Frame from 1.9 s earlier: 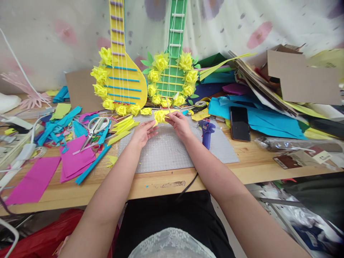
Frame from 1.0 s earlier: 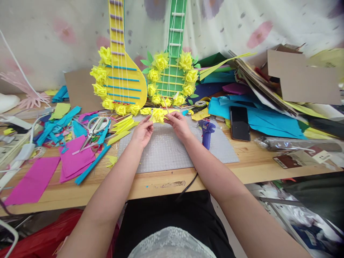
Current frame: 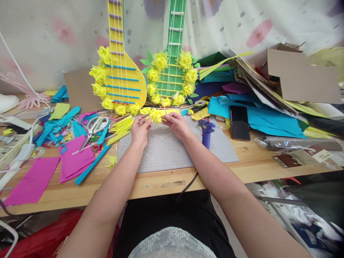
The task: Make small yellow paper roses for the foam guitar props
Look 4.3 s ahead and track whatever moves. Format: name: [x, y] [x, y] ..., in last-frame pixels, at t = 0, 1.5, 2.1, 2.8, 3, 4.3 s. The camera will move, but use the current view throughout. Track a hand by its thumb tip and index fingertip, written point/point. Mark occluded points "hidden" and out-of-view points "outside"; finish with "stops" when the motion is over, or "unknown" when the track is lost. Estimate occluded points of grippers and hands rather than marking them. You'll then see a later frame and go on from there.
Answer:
small yellow paper rose: [155, 116] [156, 115] [152, 115] [150, 114] [148, 115] [147, 114]
thin wooden skewer: [164, 110] [153, 122] stops
left hand: [152, 119]/[146, 116] [151, 120]/[146, 113] [150, 121]/[143, 116] [147, 119]/[139, 121] stops
right hand: [166, 116]/[167, 118] [159, 123]/[157, 127] [158, 124]/[155, 129] [155, 123]/[157, 128] stops

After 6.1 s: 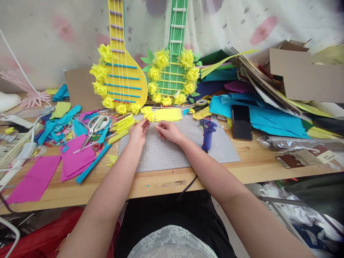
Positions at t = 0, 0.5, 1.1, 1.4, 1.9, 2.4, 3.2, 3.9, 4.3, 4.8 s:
small yellow paper rose: [148, 115] [148, 114] [148, 113] [147, 114] [140, 114] [154, 120] [157, 114] [154, 114] [152, 115] [151, 118]
thin wooden skewer: [153, 125] [154, 124] [154, 124] [153, 124] [150, 124] [161, 119] [162, 110] [158, 110] [156, 112] [155, 115]
left hand: [146, 119]/[142, 118] [150, 121]/[138, 119] [147, 119]/[142, 119] [147, 120]/[141, 119] [140, 119]/[135, 118] [151, 120]/[144, 119] [155, 121]/[152, 120] [153, 120]/[147, 115] [153, 118]/[143, 115] [152, 119]/[144, 114]
right hand: [155, 127]/[159, 131] [155, 127]/[159, 131] [155, 125]/[159, 128] [154, 126]/[159, 128] [158, 128]/[161, 129] [161, 120]/[160, 122] [164, 114]/[164, 117] [162, 118]/[163, 120] [160, 120]/[162, 122] [159, 121]/[160, 124]

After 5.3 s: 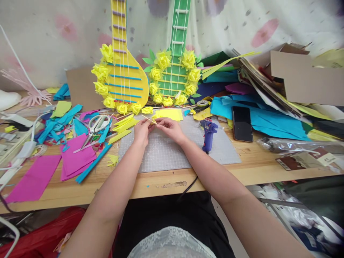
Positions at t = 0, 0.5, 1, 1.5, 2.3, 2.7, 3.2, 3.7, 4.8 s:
small yellow paper rose: [153, 120] [153, 114] [151, 113] [156, 115] [156, 115] [154, 115] [153, 114] stops
left hand: [153, 120]/[151, 118] [150, 119]/[147, 114] [150, 118]/[146, 113] [153, 122]/[150, 113] [154, 120]/[147, 116] [151, 120]/[142, 119] [149, 119]/[140, 120] [149, 118]/[142, 118] [149, 116]/[143, 116]
right hand: [156, 126]/[158, 128] [159, 123]/[160, 126] [156, 128]/[156, 131] [162, 120]/[163, 123] [162, 119]/[162, 125] [160, 122]/[160, 126] stops

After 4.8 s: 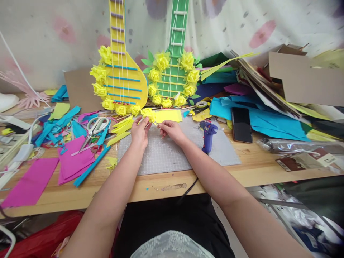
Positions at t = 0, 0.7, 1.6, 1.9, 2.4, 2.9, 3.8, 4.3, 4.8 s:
left hand: [148, 118]/[142, 118] [147, 120]/[140, 121] [147, 120]/[141, 122] [145, 121]/[137, 121] [147, 121]/[143, 122] [148, 122]/[138, 124] [150, 123]/[145, 121] [149, 122]/[143, 123] [147, 121]/[140, 123]

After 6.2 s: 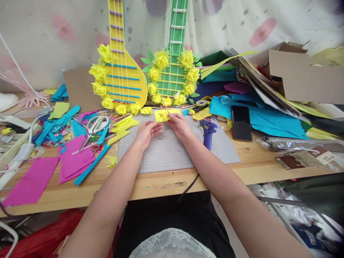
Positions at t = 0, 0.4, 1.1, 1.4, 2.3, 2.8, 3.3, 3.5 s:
small yellow paper rose: [162, 117] [162, 117] [159, 118] [158, 118] [158, 118] [156, 119] [156, 117] [154, 115]
thin wooden skewer: [166, 108] [165, 108] [159, 111] [158, 115] [158, 114] [156, 114] [156, 112] [152, 115]
left hand: [157, 122]/[155, 122] [157, 122]/[152, 121] [155, 119]/[152, 121] [155, 122]/[152, 121] [157, 124]/[153, 120] [156, 124]/[151, 120] [154, 120]/[149, 117] [149, 119]/[145, 117]
right hand: [169, 114]/[171, 116] [168, 114]/[170, 117] [164, 117]/[166, 119] [161, 120]/[162, 121] [163, 118]/[163, 120] [162, 119]/[163, 120] [163, 118]/[164, 120] [161, 121]/[161, 122]

